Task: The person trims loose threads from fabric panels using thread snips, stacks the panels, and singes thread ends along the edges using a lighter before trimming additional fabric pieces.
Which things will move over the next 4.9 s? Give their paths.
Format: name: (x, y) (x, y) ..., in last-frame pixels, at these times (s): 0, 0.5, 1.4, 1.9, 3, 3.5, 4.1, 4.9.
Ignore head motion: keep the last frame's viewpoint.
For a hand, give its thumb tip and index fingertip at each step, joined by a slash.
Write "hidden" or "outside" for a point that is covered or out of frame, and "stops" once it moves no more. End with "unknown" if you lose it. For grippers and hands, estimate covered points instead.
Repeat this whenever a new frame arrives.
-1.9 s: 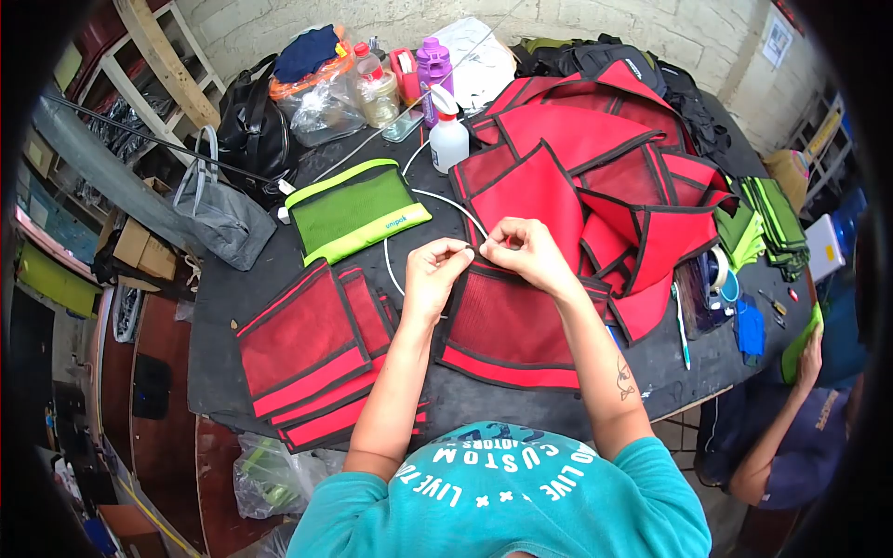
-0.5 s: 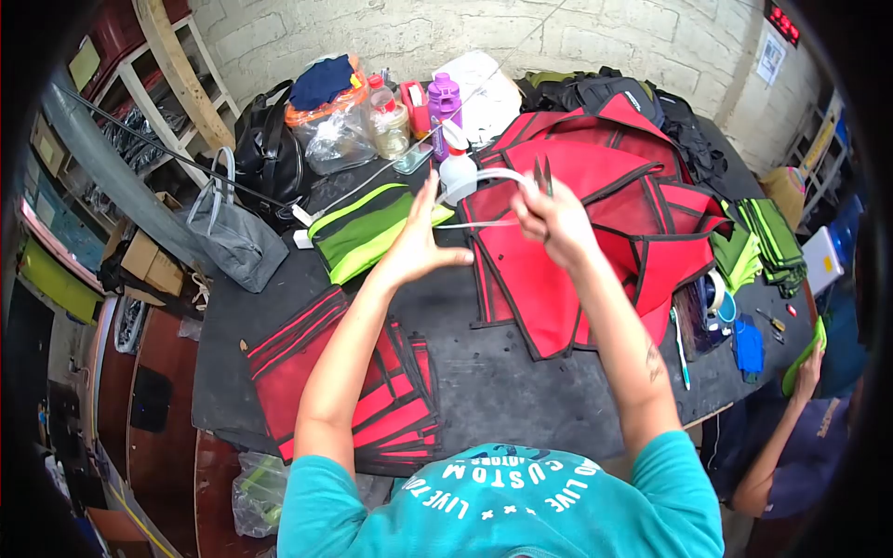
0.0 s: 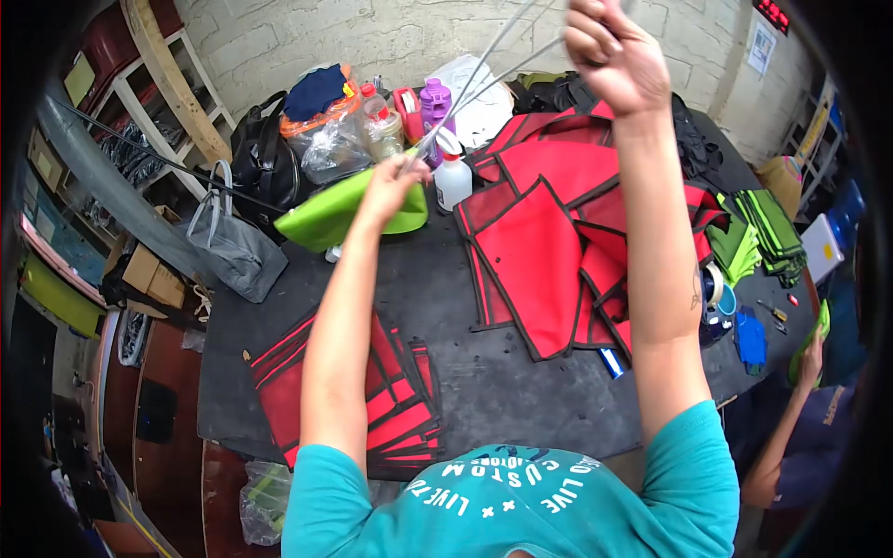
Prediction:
teal thread snips: hidden hidden (453, 73) (481, 37) (542, 290) (565, 295) (657, 239) (586, 291)
white charger with cable: (453, 109) (467, 143) (417, 149) (304, 109) (335, 160) (375, 175) (357, 184) (357, 184)
red mesh panel with black trim: (533, 269) (533, 269) (533, 269) (533, 269) (533, 269) (533, 269) (529, 271) (490, 302)
left hand: (426, 169)/(429, 171) (388, 65)/(395, 77) (441, 161)/(431, 137) (313, 70)/(325, 82) (323, 180)/(324, 165) (369, 164)/(367, 149) (576, 272)/(571, 247) (569, 281)/(561, 268)
right hand: outside/(605, 4) (529, 192)/(527, 194) (418, 92)/(413, 99) (438, 57)/(441, 47) (525, 294)/(525, 290) (549, 293)/(555, 282) (644, 232)/(645, 224) (598, 285)/(592, 283)

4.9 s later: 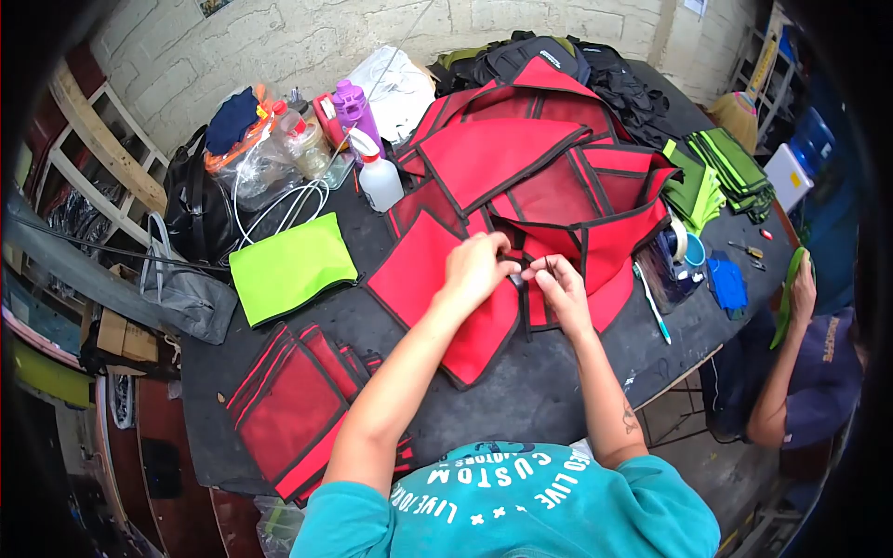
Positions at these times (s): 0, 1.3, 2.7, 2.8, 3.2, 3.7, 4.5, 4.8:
teal thread snips: (530, 273) (476, 295) (472, 294) (472, 294) (517, 294) (583, 235) (587, 248) (557, 240)
red mesh panel with black trim: (444, 296) (445, 268) (457, 263) (457, 263) (461, 273) (502, 281) (501, 289) (497, 291)
left hand: (510, 267)/(500, 253) (459, 289)/(461, 284) (461, 289)/(461, 289) (460, 288)/(461, 287) (442, 252)/(441, 245) (398, 297)/(396, 279) (406, 289)/(404, 261) (427, 325)/(447, 293)
right hand: (542, 266)/(536, 264) (486, 289)/(477, 309) (477, 294)/(484, 296) (476, 293)/(484, 295) (500, 295)/(504, 289) (564, 249)/(561, 238) (579, 254)/(576, 246) (559, 248)/(554, 239)

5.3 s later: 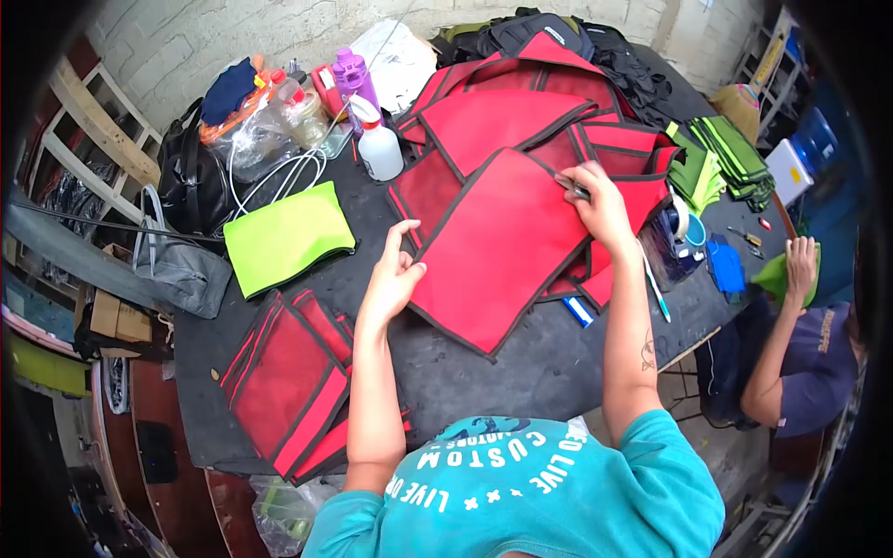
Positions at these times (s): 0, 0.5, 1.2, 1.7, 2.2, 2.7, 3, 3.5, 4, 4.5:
teal thread snips: (575, 188) (497, 254) (486, 263) (478, 263) (530, 254) (594, 204) (582, 207) (583, 213) (533, 216) (459, 223)
red mesh panel with black trim: (495, 251) (516, 229) (508, 228) (511, 232) (518, 220) (437, 204) (471, 229) (481, 241) (457, 260) (470, 280)
left hand: (420, 264)/(417, 234) (463, 254)/(468, 232) (463, 258)/(466, 250) (465, 256)/(466, 251) (481, 282)/(499, 253) (347, 177)/(354, 167) (384, 210)/(378, 197) (398, 229)/(389, 212) (365, 222)/(367, 213) (418, 228)/(422, 222)
right hand: (565, 193)/(564, 184) (463, 281)/(483, 258) (492, 270)/(492, 263) (485, 268)/(486, 266) (509, 254)/(506, 253) (585, 222)/(577, 197) (551, 224)/(555, 202) (562, 237)/(560, 212) (549, 243)/(559, 219) (455, 232)/(451, 208)

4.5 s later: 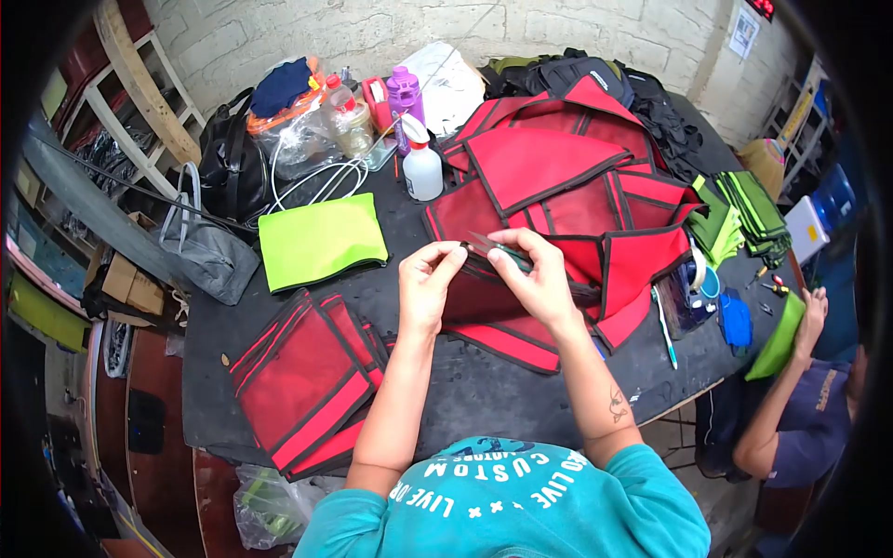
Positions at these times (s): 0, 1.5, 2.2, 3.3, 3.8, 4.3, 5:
teal thread snips: (500, 252) (571, 303) (380, 320) hidden hidden (464, 421) (507, 355)
red mesh panel with black trim: (502, 307) (472, 295) (281, 357) hidden hidden hidden hidden
stack of red mesh panels: (317, 388) (317, 388) (317, 388) (341, 287) (391, 305) (351, 382) (368, 379)
left hand: (460, 251)/(465, 247) (406, 276)/(395, 256) (195, 375)/(164, 358) (293, 352)/(254, 318) (323, 360)/(275, 293) (288, 316)/(293, 282) (347, 301)/(352, 285)
right hand: (495, 260)/(494, 237) (557, 297)/(570, 305) (365, 340)/(374, 316) (444, 304)/(439, 248) (486, 320)/(486, 260) (457, 436)/(448, 405) (580, 357)/(583, 345)

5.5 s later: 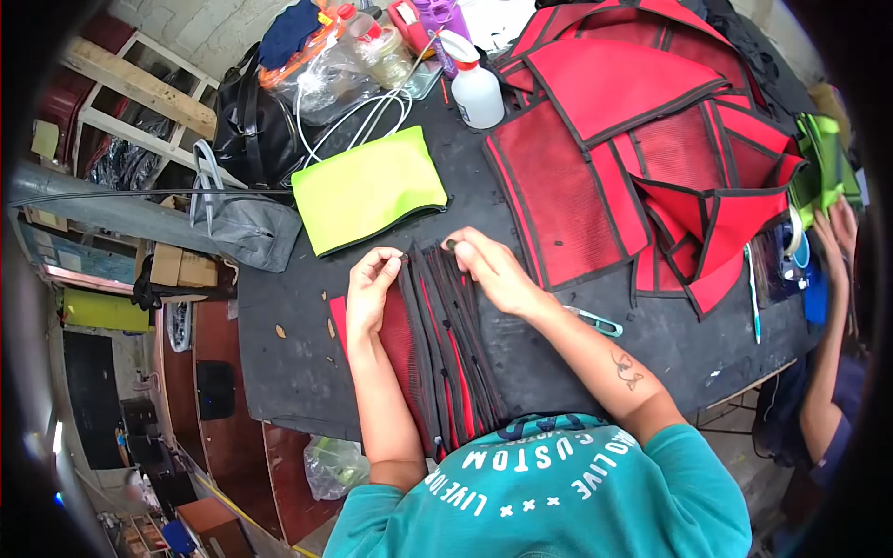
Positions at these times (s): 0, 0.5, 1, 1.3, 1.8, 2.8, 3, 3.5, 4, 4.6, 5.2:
blue lighter: (452, 247) (427, 260) (426, 264) (450, 256) (442, 261) (448, 247) (446, 265) (427, 264) (428, 264) (441, 254) (454, 245)
left hand: (398, 261)/(403, 252) (400, 263)/(405, 250) (401, 263)/(406, 253) (403, 255)/(410, 256) (383, 247)/(403, 255) (418, 294)/(419, 283) (410, 273)/(413, 265) (405, 261)/(411, 250) (405, 262)/(411, 250) (394, 247)/(405, 241) (404, 250)/(406, 236)
right hand: (458, 252)/(454, 250) (418, 262)/(430, 244) (418, 269)/(430, 250) (430, 255)/(444, 243) (443, 263)/(444, 259) (433, 255)/(445, 240) (431, 267)/(444, 250) (418, 266)/(431, 249) (419, 265)/(432, 249) (446, 234)/(463, 233) (437, 243)/(453, 235)

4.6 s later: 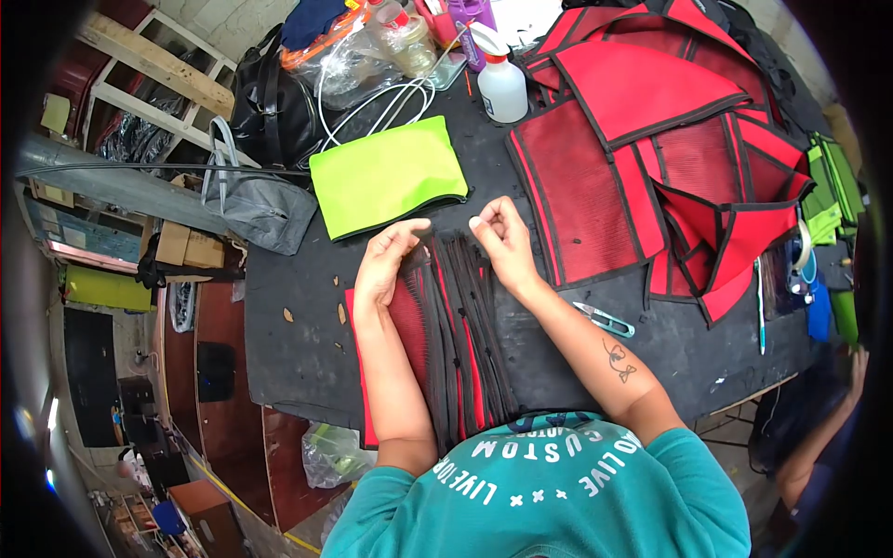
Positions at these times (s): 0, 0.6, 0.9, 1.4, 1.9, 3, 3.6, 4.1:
blue lighter: (463, 244) (476, 236) (457, 235) (461, 234) hidden (435, 252) (482, 249) (455, 254)
left hand: (415, 234)/(426, 229) (425, 238)/(428, 224) (427, 234)/(430, 222) (424, 234)/(429, 229) (410, 229)/(425, 242) (396, 239)/(416, 254) (390, 240)/(415, 268) (390, 242)/(420, 252)
right hand: (469, 224)/(485, 224) (459, 232)/(476, 226) (446, 235)/(461, 219) (445, 234)/(463, 221) (471, 228)/(487, 227) (426, 255)/(441, 250) (466, 243)/(480, 231) (446, 254)/(458, 234)

